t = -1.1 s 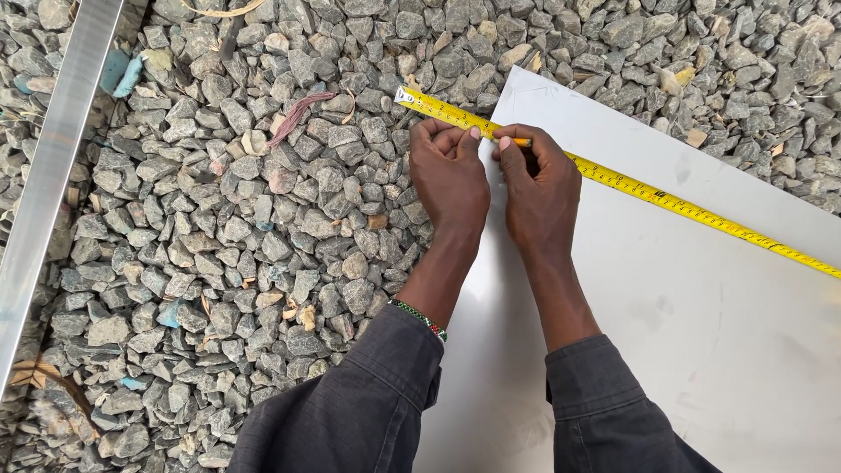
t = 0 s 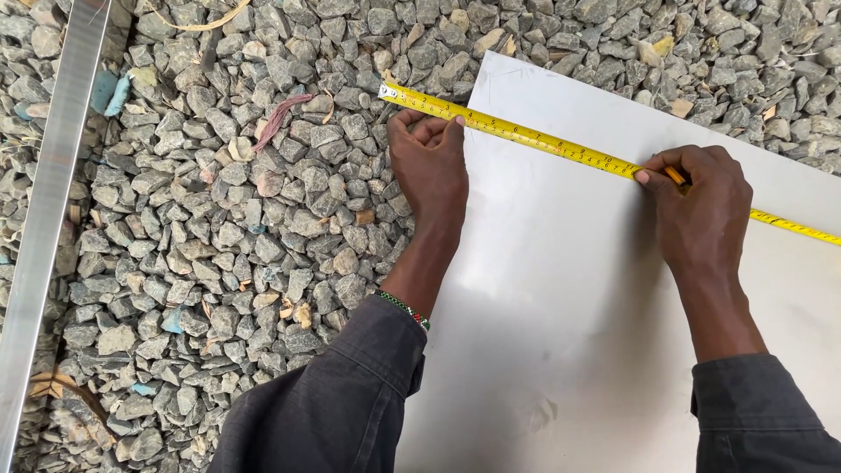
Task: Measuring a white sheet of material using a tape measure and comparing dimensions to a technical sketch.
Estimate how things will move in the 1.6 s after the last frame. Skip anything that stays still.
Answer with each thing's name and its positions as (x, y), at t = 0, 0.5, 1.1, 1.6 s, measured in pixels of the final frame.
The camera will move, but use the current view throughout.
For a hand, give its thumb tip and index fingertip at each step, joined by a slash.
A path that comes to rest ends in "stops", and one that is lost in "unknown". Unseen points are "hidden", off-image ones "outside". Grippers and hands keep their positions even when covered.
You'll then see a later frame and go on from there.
yellow tape measure: (608, 163) (607, 163) (612, 166) (630, 168)
right hand: (646, 175)/(648, 168) (644, 175)/(649, 167) (627, 178)/(644, 173) (627, 179)/(644, 175)

